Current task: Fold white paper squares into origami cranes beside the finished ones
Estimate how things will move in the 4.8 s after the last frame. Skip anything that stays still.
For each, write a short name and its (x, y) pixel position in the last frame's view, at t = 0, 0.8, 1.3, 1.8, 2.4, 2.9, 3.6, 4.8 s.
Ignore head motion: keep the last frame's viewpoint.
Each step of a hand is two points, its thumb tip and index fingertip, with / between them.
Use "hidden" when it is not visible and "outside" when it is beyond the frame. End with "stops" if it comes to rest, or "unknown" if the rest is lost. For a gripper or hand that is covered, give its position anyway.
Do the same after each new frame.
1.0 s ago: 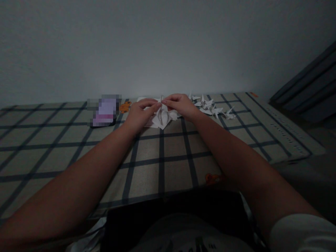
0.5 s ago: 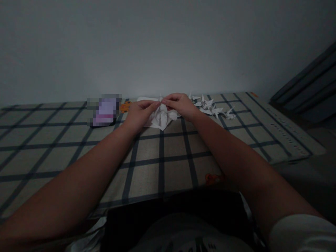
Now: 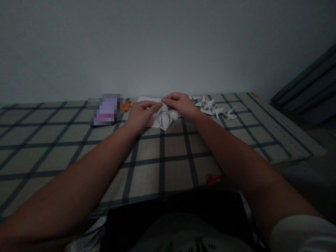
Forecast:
partly folded white origami paper: (164, 116) (164, 117) (164, 114) (160, 107) (161, 106) (161, 107) (161, 107) (165, 115)
left hand: (162, 105)/(162, 106) (163, 105)/(162, 107) (161, 102)/(160, 104) (156, 97)/(157, 97) (160, 101)/(160, 102) (160, 102)/(159, 104) (160, 103)/(157, 104) (166, 111)/(162, 114)

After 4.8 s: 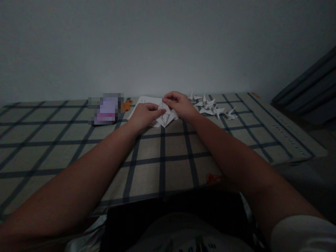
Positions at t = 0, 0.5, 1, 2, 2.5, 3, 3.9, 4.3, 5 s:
partly folded white origami paper: (166, 115) (165, 115) (160, 107) (158, 104) (157, 104) (158, 103) (155, 102) (157, 104) (162, 104)
left hand: (167, 110)/(162, 114) (167, 112)/(163, 114) (160, 103)/(157, 105) (158, 98)/(156, 104) (157, 99)/(156, 102) (158, 99)/(156, 101) (153, 96)/(152, 100) (158, 99)/(155, 105) (160, 100)/(161, 103)
right hand: (161, 100)/(164, 102) (162, 97)/(165, 101) (161, 102)/(163, 100) (156, 103)/(162, 111) (157, 101)/(163, 110) (157, 107)/(163, 111) (156, 107)/(160, 115) (156, 102)/(162, 109) (163, 99)/(166, 99)

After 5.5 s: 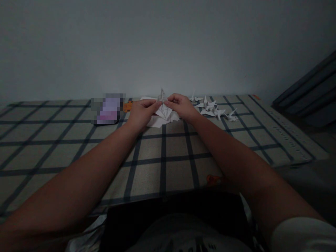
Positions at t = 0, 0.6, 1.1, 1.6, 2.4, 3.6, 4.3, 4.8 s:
partly folded white origami paper: (164, 107) (163, 108) (163, 108) (163, 108) (163, 108) (166, 114) stops

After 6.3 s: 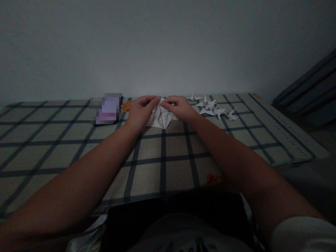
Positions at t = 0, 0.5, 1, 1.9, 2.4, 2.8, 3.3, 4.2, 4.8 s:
partly folded white origami paper: (163, 115) (163, 115) (163, 112) (166, 111) (166, 113) (162, 106) (163, 106) (165, 108) (166, 104)
left hand: (159, 99)/(159, 99) (158, 99)/(158, 101) (156, 96)/(159, 97) (165, 105)/(165, 109) (166, 106)/(165, 110) (161, 99)/(162, 103) (161, 101)/(161, 103) (163, 105)/(160, 98) (164, 103)/(160, 94)
right hand: (160, 104)/(161, 108) (158, 105)/(160, 109) (162, 101)/(163, 104) (162, 100)/(168, 104) (161, 97)/(169, 104) (160, 99)/(164, 98) (160, 103)/(165, 104) (162, 102)/(165, 103) (162, 97)/(166, 101)

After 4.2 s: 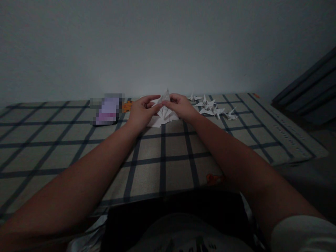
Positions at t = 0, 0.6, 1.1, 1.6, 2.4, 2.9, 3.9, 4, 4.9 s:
partly folded white origami paper: (165, 108) (165, 104) (165, 101) (165, 101) (164, 105) (163, 107) (160, 104) (159, 104) (156, 102)
left hand: (163, 105)/(160, 98) (163, 103)/(160, 94) (167, 103)/(165, 101) (167, 105)/(163, 111) (162, 102)/(160, 100) (163, 104)/(158, 105) (160, 103)/(151, 96) (159, 103)/(150, 94) (156, 96)/(144, 93)
right hand: (161, 102)/(165, 104) (161, 98)/(166, 101) (163, 95)/(169, 101) (165, 95)/(169, 99) (162, 102)/(163, 101) (163, 103)/(165, 103) (159, 104)/(163, 109) (159, 104)/(162, 109) (158, 104)/(162, 112)

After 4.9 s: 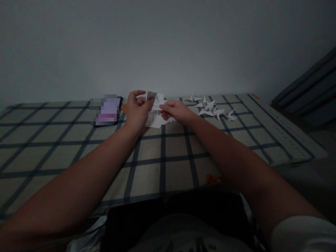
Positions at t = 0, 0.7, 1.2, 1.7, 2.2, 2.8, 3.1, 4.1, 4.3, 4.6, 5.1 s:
partly folded white origami paper: (155, 102) (161, 108) (162, 107) (162, 106) (163, 106) (160, 98) (160, 101) (156, 98) (156, 101) (160, 105) (157, 102)
left hand: (156, 96)/(143, 94) (162, 105)/(154, 97) (161, 106)/(157, 97) (161, 104)/(154, 94) (158, 104)/(153, 93) (163, 102)/(163, 104) (158, 97)/(160, 104) (162, 100)/(163, 103) (162, 103)/(162, 107) (165, 110)/(161, 113) (154, 96)/(152, 101)
right hand: (157, 104)/(162, 113) (160, 101)/(162, 101) (163, 103)/(163, 98) (161, 101)/(167, 106) (162, 99)/(171, 106) (163, 101)/(169, 103) (159, 105)/(166, 105) (162, 105)/(160, 104) (164, 101)/(162, 103) (165, 100)/(165, 98) (161, 100)/(166, 104)

